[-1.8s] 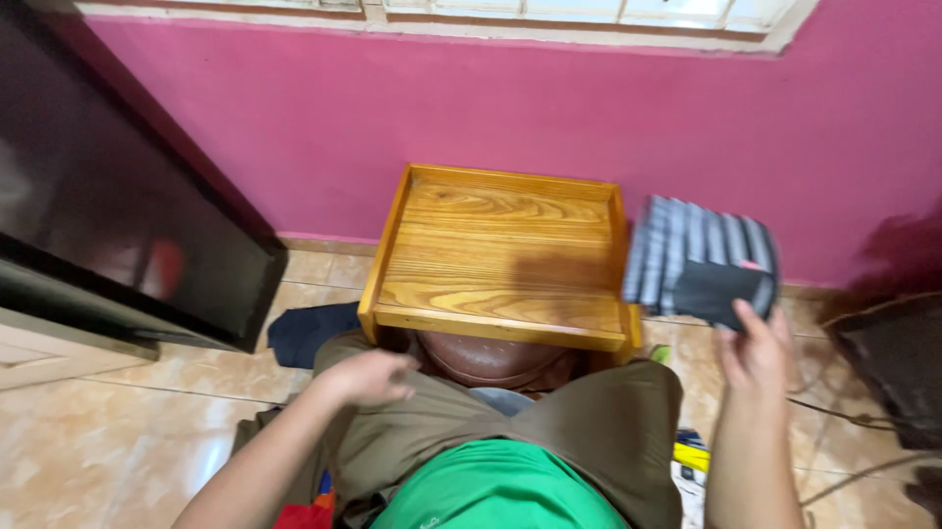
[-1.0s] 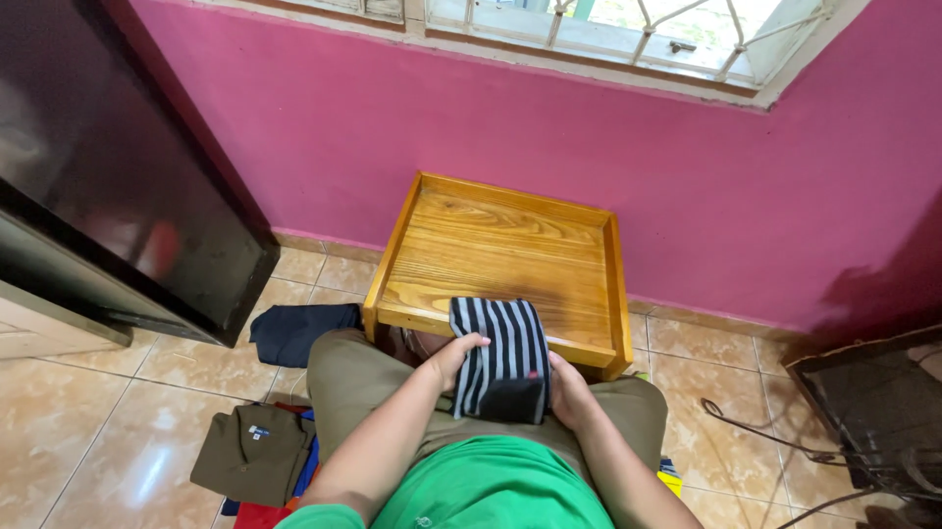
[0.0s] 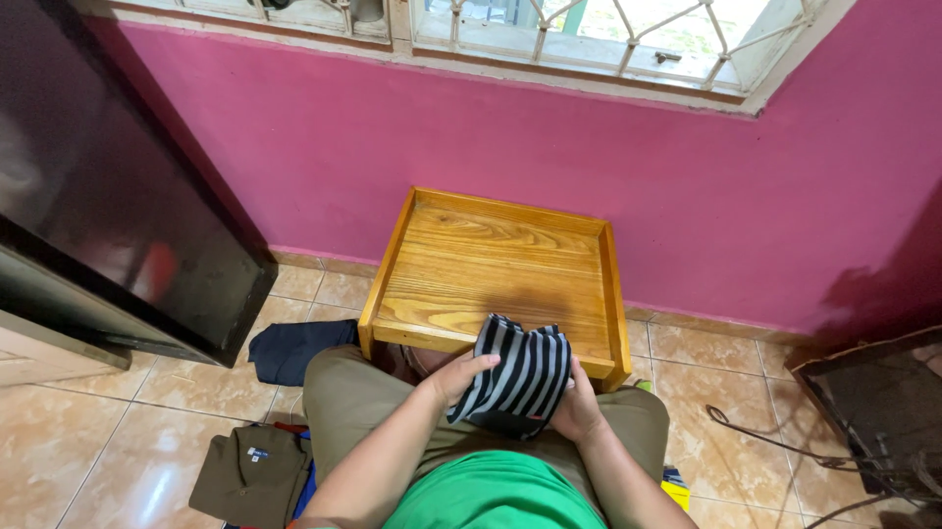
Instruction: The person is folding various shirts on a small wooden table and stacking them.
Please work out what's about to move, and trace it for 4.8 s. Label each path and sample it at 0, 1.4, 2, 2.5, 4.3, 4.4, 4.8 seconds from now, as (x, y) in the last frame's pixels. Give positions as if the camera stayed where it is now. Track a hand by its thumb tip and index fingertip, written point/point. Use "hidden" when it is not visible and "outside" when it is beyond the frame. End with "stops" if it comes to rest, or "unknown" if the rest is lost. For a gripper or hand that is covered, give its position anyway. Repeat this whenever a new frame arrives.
black and gray striped shirt: (515, 376) (533, 395) (508, 368) (510, 384) (558, 328) (538, 332) (503, 334)
left hand: (498, 357)/(511, 353) (531, 388)/(539, 369) (485, 318)/(502, 307) (431, 352)/(431, 351) (276, 234)/(294, 201) (251, 232)/(270, 187) (141, 210)/(138, 179)
right hand: (573, 357)/(530, 359) (504, 416)/(506, 383) (537, 390)/(539, 366) (620, 391)/(640, 388) unknown

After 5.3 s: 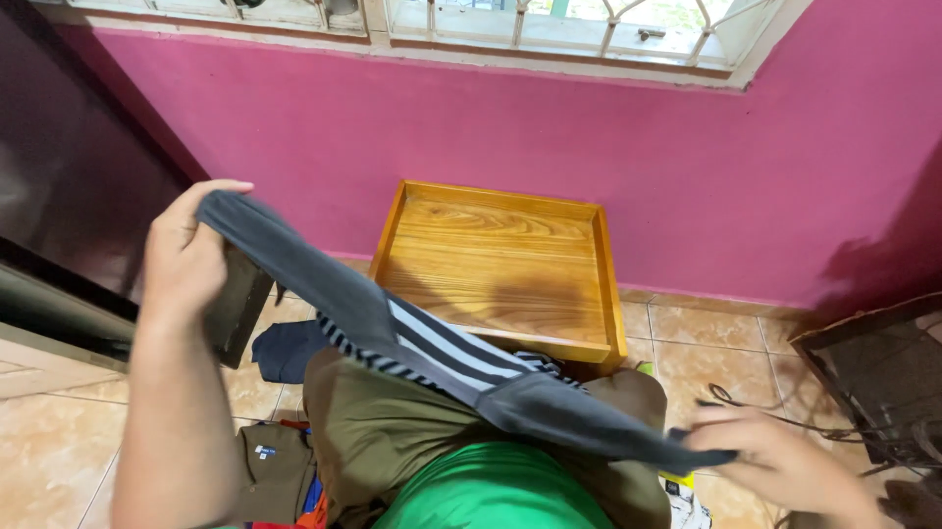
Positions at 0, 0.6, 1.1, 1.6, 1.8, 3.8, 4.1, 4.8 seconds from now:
black and gray striped shirt: (449, 360) (498, 382) (478, 375) (526, 369) (474, 343) hidden (511, 348) (524, 310)
left hand: (226, 210)/(251, 193) (485, 308)/(496, 339) (369, 296)/(421, 303) (472, 350)/(486, 341) (399, 231)/(415, 230) unknown
right hand: (708, 467)/(687, 461) (521, 373)/(511, 316) (552, 326)/(540, 323) (570, 307)/(581, 311) (521, 324)/(527, 320) unknown

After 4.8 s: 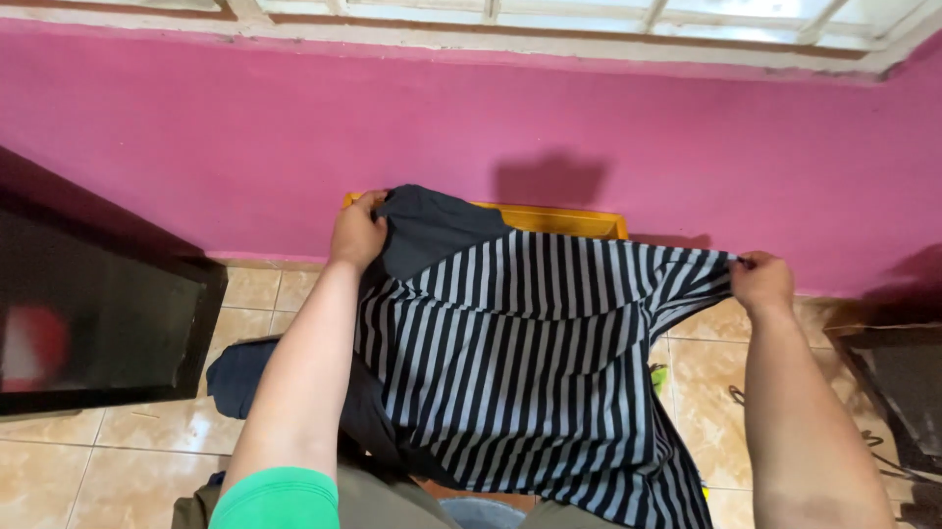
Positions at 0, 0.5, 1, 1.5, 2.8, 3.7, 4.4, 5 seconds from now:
black and gray striped shirt: (523, 360) (526, 351) (511, 362) (506, 381) (497, 419) (505, 426) (499, 418) (498, 433)
left hand: (377, 218)/(386, 194) (413, 202)/(401, 173) (414, 386)/(405, 351) (361, 454)/(329, 432) (295, 480)/(319, 471) (313, 523)/(330, 498) outside/(320, 503) outside
right hand: (734, 261)/(736, 260) (757, 229)/(763, 222) (660, 389)/(664, 384) (674, 466)/(681, 474) (778, 523)/(775, 515) outside outside outside

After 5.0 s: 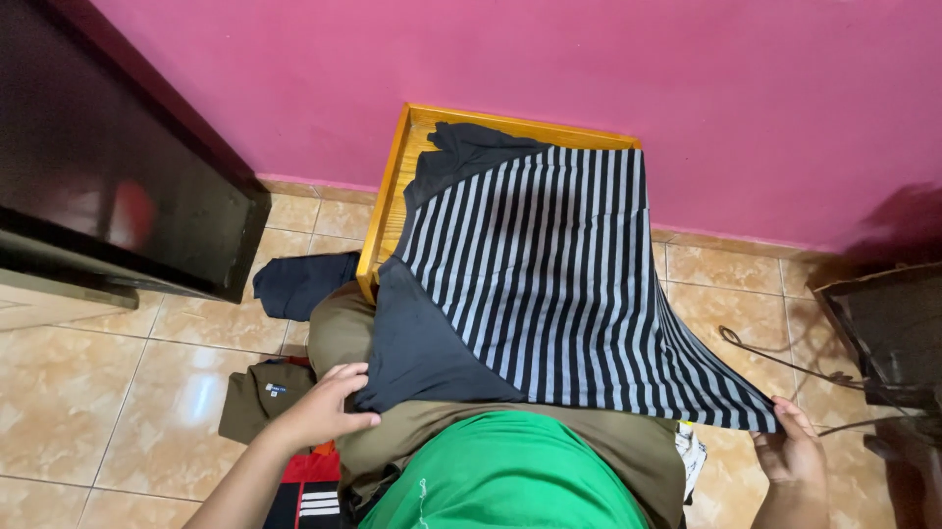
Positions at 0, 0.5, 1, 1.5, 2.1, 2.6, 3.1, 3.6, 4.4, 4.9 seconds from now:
black and gray striped shirt: (530, 279) (530, 287) (529, 285) (531, 285) (530, 274) (540, 228) (550, 210) (542, 213) (535, 221) (553, 230)
left hand: (377, 418)/(367, 399) (372, 370)/(380, 347) (387, 420)/(394, 403) (373, 425)/(386, 404) (383, 366)/(402, 357) (423, 154)/(426, 147) (437, 101)/(431, 86) (426, 225)/(412, 207) (406, 235)/(404, 244) (386, 248)/(389, 260)
right hand: (775, 404)/(777, 397) (777, 401)/(778, 390) (765, 399)/(764, 389) (764, 398)/(761, 391) (785, 377)/(783, 359) (757, 237)/(751, 239) (760, 217)/(757, 219) (690, 261)/(684, 264) (648, 284)/(643, 287) (777, 282)/(774, 289)

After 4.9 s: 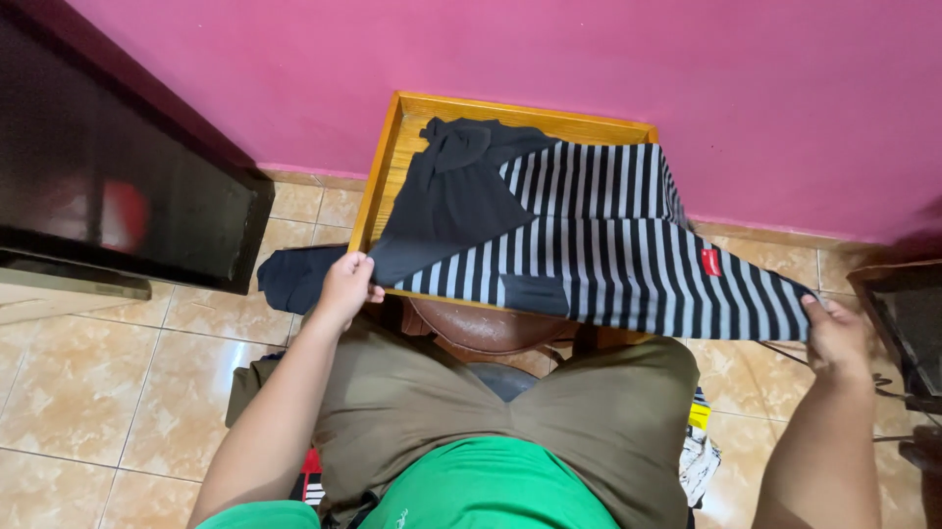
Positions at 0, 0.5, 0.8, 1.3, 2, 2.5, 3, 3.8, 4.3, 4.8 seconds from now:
black and gray striped shirt: (552, 238) (551, 252) (547, 246) (537, 238) (519, 228) (516, 237) (533, 249) (529, 251) (527, 254) (521, 254)
left hand: (369, 259)/(372, 272) (389, 298)/(381, 307) (388, 316)/(371, 322) (390, 309)/(389, 308) (390, 306)/(383, 310) (418, 278)/(413, 254) (486, 300)/(489, 287) (501, 347)/(508, 330) (525, 339)/(534, 313) (540, 366)/(547, 329)
right hand: (809, 297)/(805, 304) (827, 335)/(826, 328) (782, 368)/(780, 368) (607, 209)/(603, 203) (492, 158)/(499, 157) (484, 170)/(484, 161) (506, 297)/(500, 290) (515, 360)/(505, 346) (533, 339)/(527, 309) (570, 304)/(555, 296)

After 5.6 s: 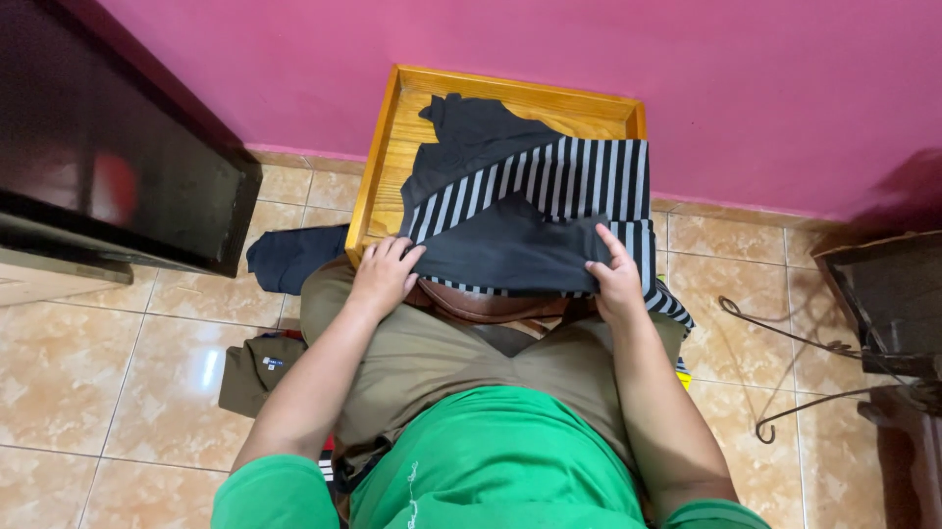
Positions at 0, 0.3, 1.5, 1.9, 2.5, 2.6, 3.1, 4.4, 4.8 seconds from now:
black and gray striped shirt: (527, 209) (530, 207) (532, 212) (529, 211) (529, 192) (529, 192) (542, 198) (533, 220) (537, 228)
left hand: (414, 276)/(423, 250) (409, 272)/(418, 254) (413, 276)/(410, 278) (409, 288)/(409, 278) (436, 250)/(434, 250) (440, 211)/(434, 215) (465, 105)/(450, 103) (427, 215)/(423, 208) (418, 254)/(416, 242)
right hand: (588, 265)/(603, 223) (597, 268)/(606, 236) (619, 282)/(620, 240) (625, 271)/(634, 244) (633, 225)/(631, 214) (652, 201)/(652, 190) (645, 164)/(641, 140) (683, 246)/(685, 243) (703, 267)/(701, 262)

